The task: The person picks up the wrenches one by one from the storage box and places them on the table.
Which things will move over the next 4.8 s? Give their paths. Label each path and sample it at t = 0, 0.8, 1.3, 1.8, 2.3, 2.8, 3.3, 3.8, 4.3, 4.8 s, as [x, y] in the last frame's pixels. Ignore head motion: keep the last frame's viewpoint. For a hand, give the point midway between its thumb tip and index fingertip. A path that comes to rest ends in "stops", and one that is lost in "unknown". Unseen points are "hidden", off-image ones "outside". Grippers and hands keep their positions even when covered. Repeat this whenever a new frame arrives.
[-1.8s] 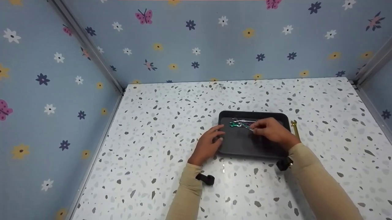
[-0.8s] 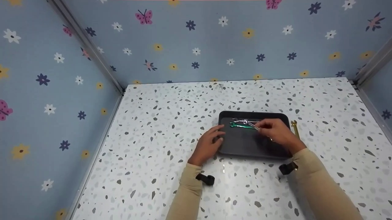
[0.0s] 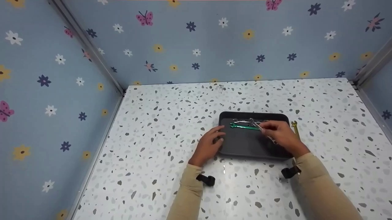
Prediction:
small silver wrench: [263, 130] [271, 130] [277, 129] [281, 129] [286, 128] [293, 130] [301, 132] [305, 133] [307, 134] [308, 136]
right hand: [256, 126] [263, 124] [270, 122] [274, 122] [280, 122] [286, 124] [293, 124] [298, 126] [301, 128] [301, 130]

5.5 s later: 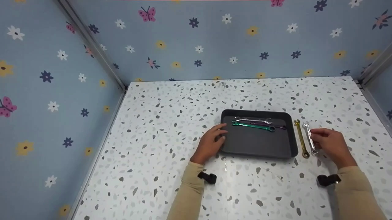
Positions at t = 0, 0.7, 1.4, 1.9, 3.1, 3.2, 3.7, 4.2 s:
right hand: [304, 130] [305, 130] [307, 130] [308, 130] [302, 124] [301, 123] [293, 119] [281, 117]

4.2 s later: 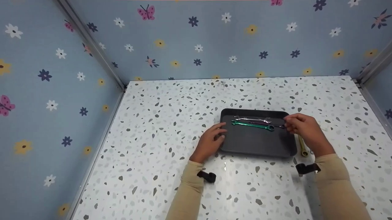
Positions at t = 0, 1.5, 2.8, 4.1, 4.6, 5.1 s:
right hand: [281, 116] [256, 115] [251, 118] [246, 123] [246, 125] [246, 127]

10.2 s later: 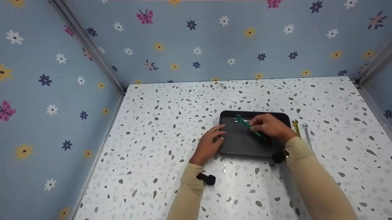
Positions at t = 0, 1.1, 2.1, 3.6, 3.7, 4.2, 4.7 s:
green wrench: [253, 128] [256, 124] [263, 123] [278, 126] [279, 126] [283, 128] [291, 128]
right hand: [246, 125] [249, 120] [253, 117] [267, 120] [268, 120] [273, 121] [280, 121]

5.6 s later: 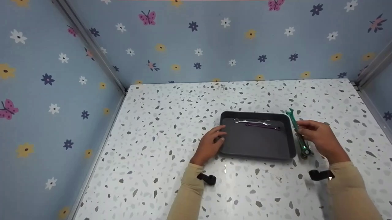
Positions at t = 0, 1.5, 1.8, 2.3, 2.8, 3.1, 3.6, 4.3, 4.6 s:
green wrench: [298, 131] [313, 135] [315, 135] [318, 136] stops
right hand: [292, 123] [306, 127] [308, 128] [311, 128] [314, 130] stops

